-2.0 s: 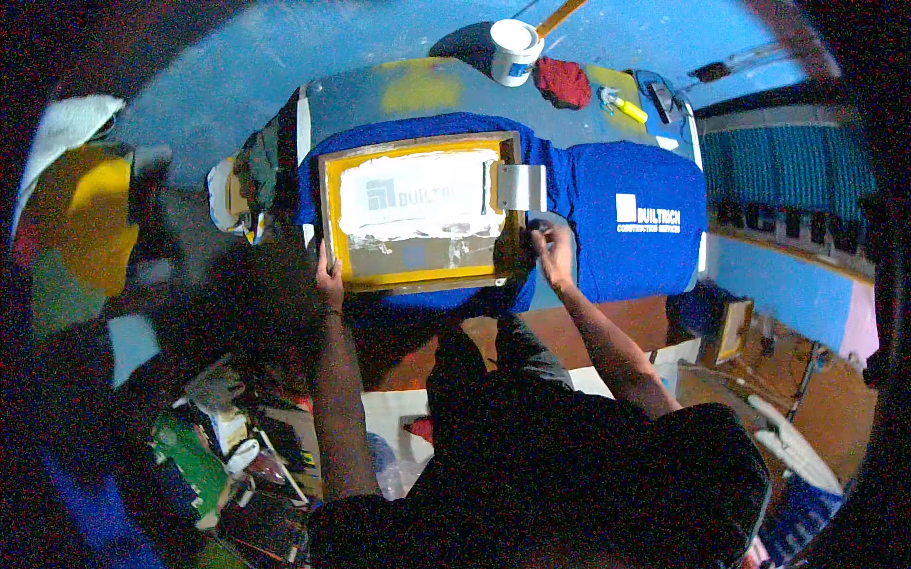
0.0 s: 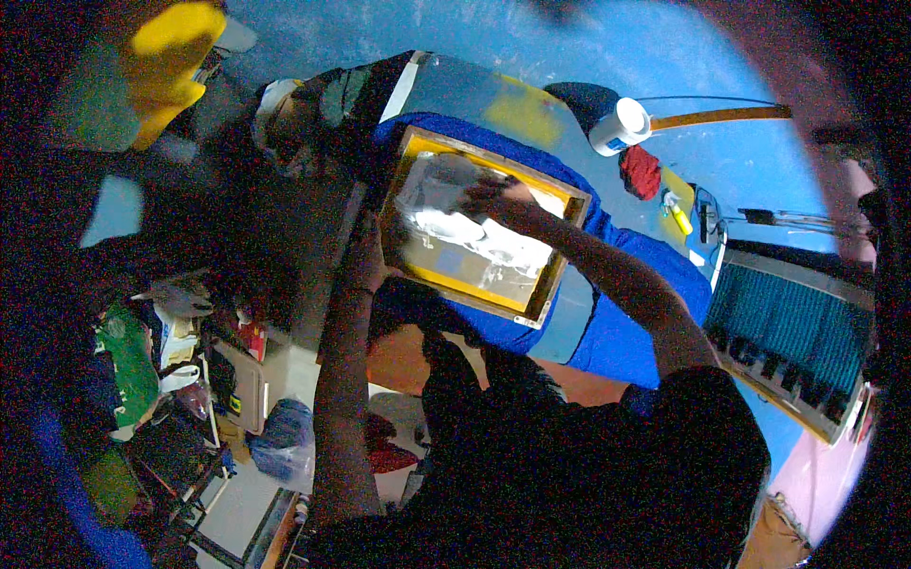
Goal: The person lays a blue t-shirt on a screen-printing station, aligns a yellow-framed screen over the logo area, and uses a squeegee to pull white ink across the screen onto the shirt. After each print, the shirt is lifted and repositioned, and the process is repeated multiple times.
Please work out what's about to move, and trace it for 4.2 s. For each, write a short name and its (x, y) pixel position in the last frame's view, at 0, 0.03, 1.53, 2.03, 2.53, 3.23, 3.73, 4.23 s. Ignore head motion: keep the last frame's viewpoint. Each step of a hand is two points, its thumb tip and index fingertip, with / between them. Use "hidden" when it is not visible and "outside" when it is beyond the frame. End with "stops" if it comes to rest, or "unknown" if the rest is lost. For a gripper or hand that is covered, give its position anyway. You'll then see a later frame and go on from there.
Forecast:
yellow-edged wooden printing screen: (481, 225) (481, 226) (473, 229) (481, 229) (469, 226) (478, 225) (505, 224) (505, 224)
metal-handled squeegee: (477, 201) (467, 197) (547, 236) (459, 198) (538, 234) (573, 249) stops
left hand: (399, 275)/(369, 213) (399, 275)/(369, 213) (393, 271)/(371, 216) (393, 272)/(372, 217) (378, 271)/(366, 223) (416, 242)/(405, 223) (573, 292)/(560, 292) (561, 290)/(548, 291)
right hand: (481, 215)/(471, 206) (470, 209)/(460, 200) (557, 257)/(542, 243) (465, 208)/(454, 198) (539, 248)/(520, 238) (592, 288)/(596, 273) (678, 342)/(675, 346) (671, 340)/(672, 339)

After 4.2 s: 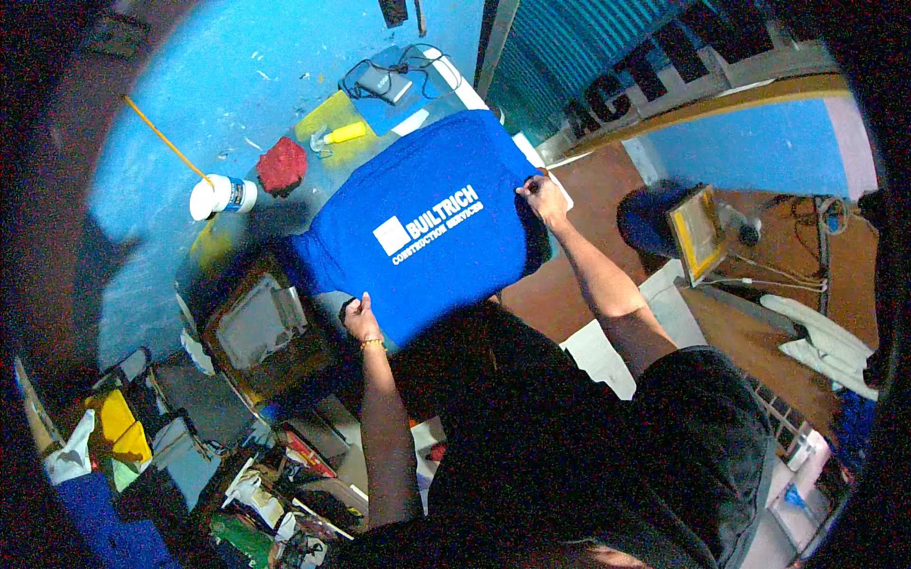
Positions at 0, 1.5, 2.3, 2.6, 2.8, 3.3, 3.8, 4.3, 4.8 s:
blue t-shirt with large white logo: (424, 228) (483, 395) (410, 195) (427, 220) (430, 221) (429, 223) (426, 221) (439, 216) (452, 246)
left hand: (363, 291)/(361, 299) (289, 410)/(284, 408) (288, 228)/(283, 227) (350, 294)/(347, 292) (357, 300)/(353, 298) (371, 308)/(365, 308) (385, 291)/(396, 298) (374, 292)/(371, 294) (333, 291)/(332, 281)
right hand: (526, 192)/(529, 189) (681, 279)/(693, 275) (546, 117)/(548, 110) (555, 209)/(551, 203) (558, 218)/(555, 213) (486, 202)/(483, 196) (367, 231)/(350, 210) (360, 217)/(353, 195) (478, 176)/(497, 149)

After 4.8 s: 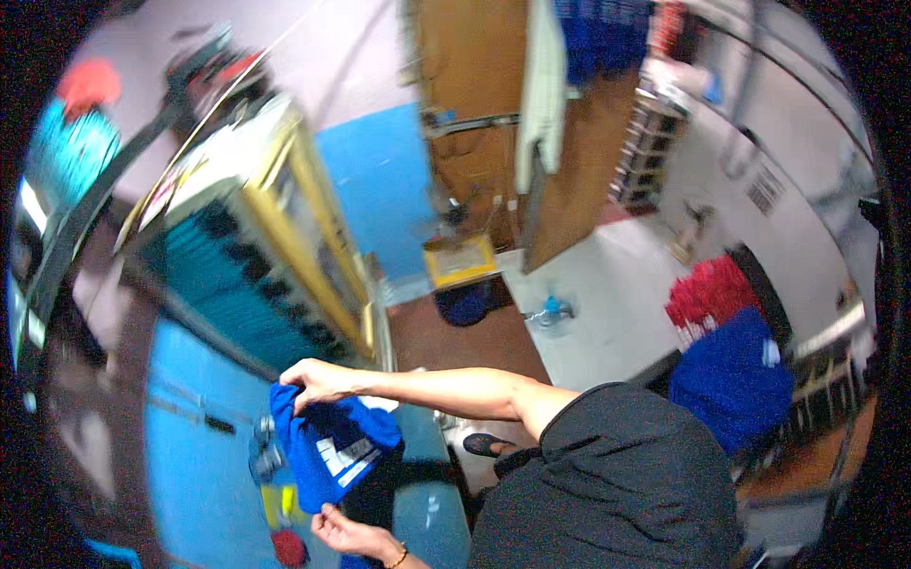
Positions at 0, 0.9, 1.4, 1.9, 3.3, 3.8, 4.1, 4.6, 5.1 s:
blue t-shirt with large white logo: (332, 445) (629, 261) (699, 233) (653, 254) (625, 260) (684, 199) (674, 158) (648, 123) (636, 117)
left hand: (321, 506)/(320, 506) (496, 232)/(491, 226) (611, 184)/(607, 179) (620, 189)/(616, 175) (661, 196)/(666, 188) (736, 143)/(737, 138) (734, 97)/(736, 94) (695, 41)/(695, 37) (688, 40)/(685, 34)
right hand: (295, 415)/(289, 403) (594, 208)/(595, 194) (683, 205)/(687, 200) (700, 223)/(706, 216) (689, 247)/(697, 241) (760, 194)/(764, 192) (760, 141)/(765, 140) (732, 88)/(738, 84) (705, 72)/(701, 67)

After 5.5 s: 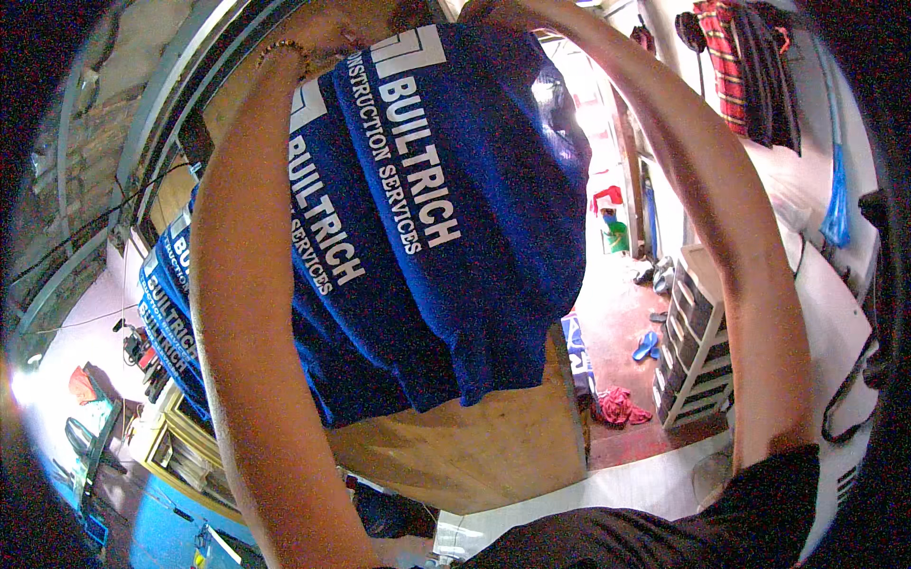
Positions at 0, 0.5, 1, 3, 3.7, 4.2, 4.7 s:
blue t-shirt with large white logo: (467, 199) (457, 196) (446, 196) (265, 484) hidden hidden hidden
left hand: (360, 13)/(363, 13) (348, 11)/(353, 11) (336, 16)/(342, 16) outside unknown
right hand: (473, 27)/(458, 27) (439, 21)/(433, 20) (429, 30)/(418, 31) (293, 504)/(264, 495) outside outside outside

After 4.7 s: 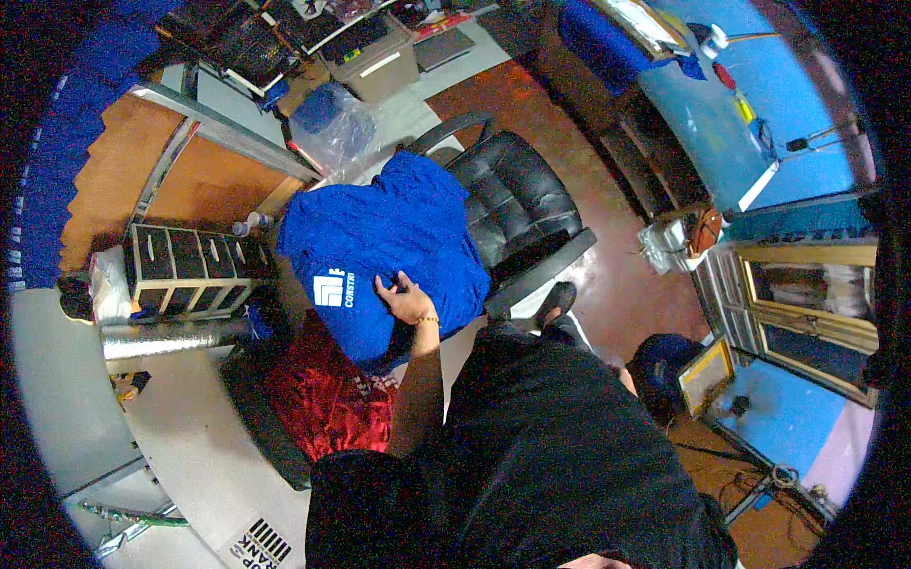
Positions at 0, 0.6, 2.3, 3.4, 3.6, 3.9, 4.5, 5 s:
blue t-shirt with small chest logo: (382, 256) (392, 284) (717, 104) (760, 112) (767, 110) (761, 112) (756, 128) (765, 123)
left hand: (399, 273)/(377, 276) (358, 276)/(358, 280) (660, 74)/(663, 71) (695, 42)/(697, 39) (703, 36)/(705, 33) (701, 40)/(699, 36) (691, 53)/(689, 53) (721, 52)/(716, 52)
right hand: (608, 374)/(603, 368) (638, 324)/(637, 317) (752, 145)/(750, 141) (796, 188)/(795, 198) (800, 193)/(805, 196) (796, 199)/(801, 205) (788, 217)/(793, 225) (798, 185)/(798, 194)

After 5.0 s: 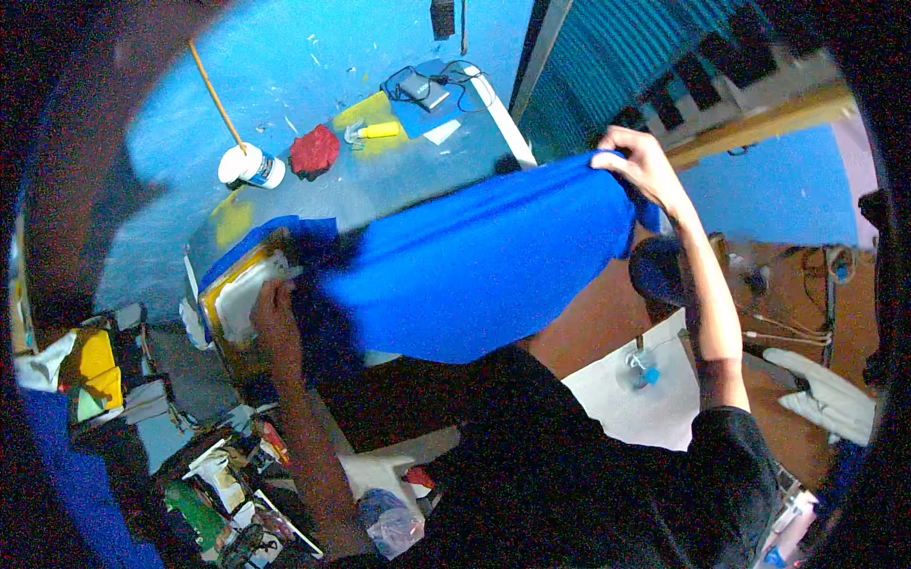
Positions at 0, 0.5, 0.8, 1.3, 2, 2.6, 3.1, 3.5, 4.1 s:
blue t-shirt with small chest logo: (463, 267) (440, 226) (439, 225) (440, 229) (446, 234) (444, 231) (444, 234) (449, 239) (453, 239)
left hand: (286, 284)/(287, 282) (334, 203)/(330, 204) (386, 202)/(378, 192) (382, 280)/(371, 273) (399, 331)/(395, 339) (397, 330)/(396, 347) (393, 334)/(395, 348) stops
right hand: (592, 161)/(603, 159) (490, 127)/(498, 119) (477, 169)/(468, 159) (539, 196)/(540, 190) (563, 265)/(573, 264) (560, 270)/(567, 272) (565, 268)/(572, 272) (578, 264)/(582, 265) (579, 263)/(583, 266)

